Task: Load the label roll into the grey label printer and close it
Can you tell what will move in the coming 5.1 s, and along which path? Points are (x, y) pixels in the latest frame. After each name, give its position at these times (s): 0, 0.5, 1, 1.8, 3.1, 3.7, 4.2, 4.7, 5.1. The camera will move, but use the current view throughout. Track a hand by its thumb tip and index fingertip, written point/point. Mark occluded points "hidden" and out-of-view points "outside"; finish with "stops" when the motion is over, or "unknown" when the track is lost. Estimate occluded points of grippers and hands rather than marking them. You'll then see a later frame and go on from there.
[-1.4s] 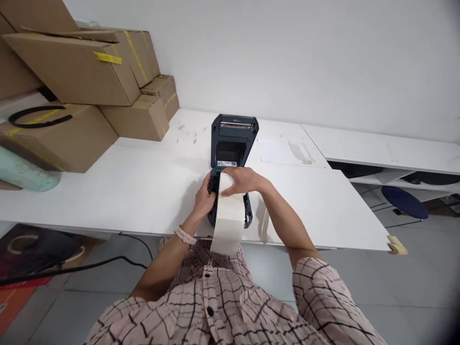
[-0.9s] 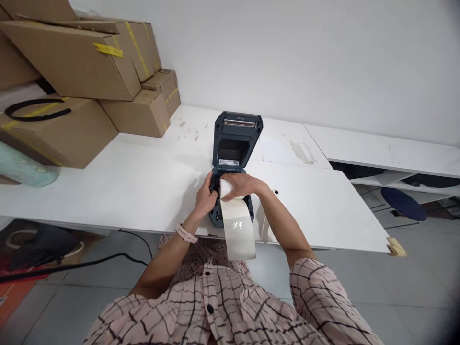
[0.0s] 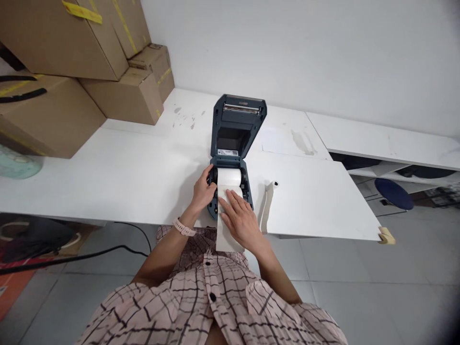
grey label printer: (231, 163) (231, 163) (236, 164) (233, 184) (232, 185) (232, 182) (233, 185) (238, 177) (231, 163)
wide white label roll: (229, 178) (229, 180) (230, 180) (230, 180) hidden (231, 235) stops
left hand: (214, 184)/(213, 164) (217, 176)/(206, 159) (209, 104)/(228, 108) (222, 199)/(213, 183) unknown
right hand: (222, 214)/(218, 199) (223, 223)/(220, 213) (237, 237)/(230, 227) (245, 197)/(252, 184) (244, 197)/(251, 185) (234, 191)/(250, 171) (251, 189)/(252, 174) (290, 132)/(278, 106) (259, 79)/(269, 70)

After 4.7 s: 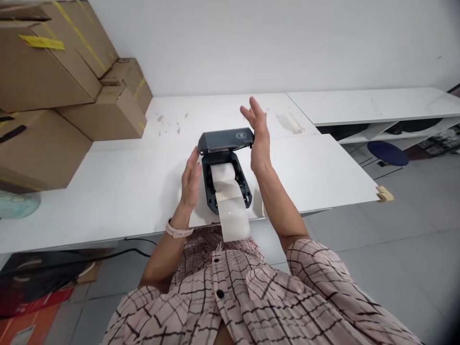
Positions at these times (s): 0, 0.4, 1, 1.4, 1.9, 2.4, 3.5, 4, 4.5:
grey label printer: (226, 168) (220, 157) stops
wide white label roll: (224, 173) (224, 173) (221, 173) (232, 166) (257, 146) (252, 151) stops
thin white paper roll: (266, 169) (266, 169) (266, 169) (266, 169) (266, 169) (266, 169) (221, 178) stops
left hand: (199, 165)/(197, 148) (212, 181)/(203, 165) (209, 182)/(206, 166) (209, 182)/(206, 165) (209, 182)/(205, 165) (209, 182)/(205, 165) (210, 181)/(205, 166) (215, 177)/(205, 165) (211, 176)/(205, 169)
right hand: (264, 114)/(250, 93) (226, 70)/(235, 60) (222, 183)/(209, 166) (238, 182)/(219, 149) (255, 155)/(253, 133) (270, 168)/(264, 155) (223, 185)/(217, 181) (230, 209)/(221, 203) (244, 194)/(240, 170)

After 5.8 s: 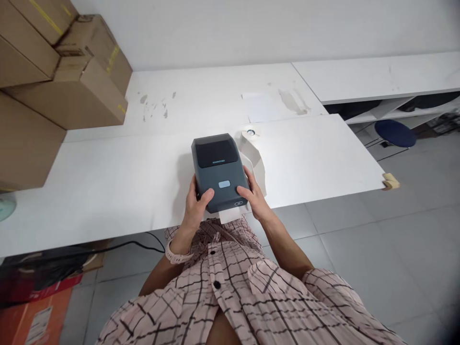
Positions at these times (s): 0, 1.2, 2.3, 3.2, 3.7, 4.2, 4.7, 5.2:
grey label printer: (219, 172) (219, 173) (214, 147) stops
wide white label roll: (249, 137) (249, 137) (249, 137) (249, 137) (249, 137) (254, 138) (216, 167) (216, 166)
thin white paper roll: (230, 216) (230, 215) (217, 171) (300, 157) (264, 177) stops
left hand: (212, 187)/(202, 170) (231, 214)/(229, 229) (207, 172)/(197, 157) (200, 176)/(195, 156) stops
right hand: (236, 186)/(241, 165) (222, 182)/(238, 149) (219, 139)/(218, 122) (290, 163)/(293, 151) (275, 149)/(272, 129) (241, 133)/(237, 139) (208, 179)/(203, 161) (224, 207)/(217, 192)

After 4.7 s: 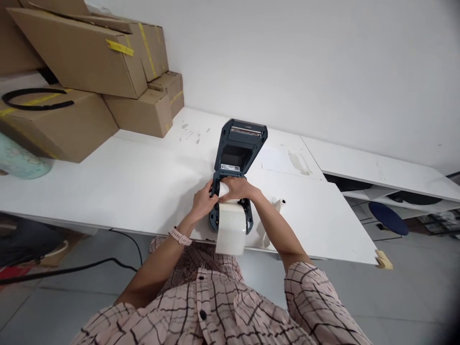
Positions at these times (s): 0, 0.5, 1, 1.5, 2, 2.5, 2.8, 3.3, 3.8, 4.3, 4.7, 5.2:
grey label printer: (234, 175) (234, 175) (234, 175) (234, 175) (234, 175) (234, 175) (235, 175) (234, 197) stops
wide white label roll: (229, 192) (231, 190) (231, 191) (231, 191) (230, 191) (231, 191) (231, 191) (231, 191) (231, 191) (236, 245) (235, 242) (238, 241)
left hand: (214, 196)/(213, 179) (216, 195)/(215, 178) (218, 192)/(214, 179) (223, 205)/(212, 188) (226, 207)/(213, 187) (226, 208)/(212, 188) (224, 212)/(206, 193) (221, 210)/(204, 191) (224, 216)/(214, 197) (239, 252)/(236, 252) (235, 253)/(233, 250) (213, 230)/(209, 238)
right hand: (219, 199)/(219, 184) (229, 228)/(225, 213) (230, 221)/(226, 215) (231, 222)/(225, 213) (228, 224)/(223, 213) (260, 175)/(260, 162) (278, 123)/(260, 120) (247, 206)/(251, 193) (245, 209)/(249, 196) (247, 209)/(249, 195) (245, 209)/(250, 193) (235, 204)/(251, 184)

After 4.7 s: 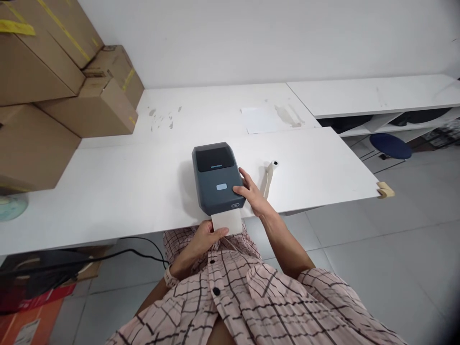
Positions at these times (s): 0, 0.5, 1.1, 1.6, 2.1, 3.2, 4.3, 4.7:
grey label printer: (218, 178) (216, 179) (216, 175) (210, 153) stops
wide white label roll: (227, 222) (224, 222) (224, 222) (224, 222) (212, 173) (248, 154) stops
thin white paper roll: (272, 167) (272, 167) (272, 167) (272, 167) (272, 167) (272, 167) (215, 176) (211, 175)
left hand: (233, 230)/(233, 227) (206, 216)/(207, 222) (193, 195)/(190, 173) (202, 180)/(191, 171) (200, 180)/(198, 170) (200, 181)/(197, 169) (201, 181)/(198, 169) (204, 181)/(199, 168)
right hand: (231, 186)/(238, 167) (220, 184)/(235, 157) (253, 166)/(239, 154) (209, 140)/(219, 118) (216, 173)/(206, 158) (259, 157)/(257, 136) (214, 176)/(202, 168) (223, 217)/(218, 197)

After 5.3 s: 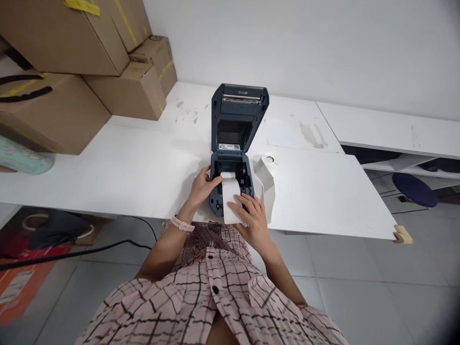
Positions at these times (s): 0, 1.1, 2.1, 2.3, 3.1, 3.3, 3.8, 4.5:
grey label printer: (234, 155) (234, 155) (234, 155) (234, 155) (234, 155) (234, 155) (234, 155) (232, 180)
left hand: (221, 177)/(213, 166) (221, 176)/(214, 166) (220, 177)/(213, 166) (219, 177)/(214, 166) (221, 176)/(214, 166) (222, 176)/(212, 166) (222, 212)/(209, 193) (209, 196)/(203, 181)
right hand: (236, 216)/(228, 204) (233, 219)/(223, 204) (226, 218)/(225, 205) (222, 219)/(224, 205) (221, 218)/(224, 205) (221, 220)/(222, 204) (290, 94)/(284, 81) (246, 188)/(253, 169)

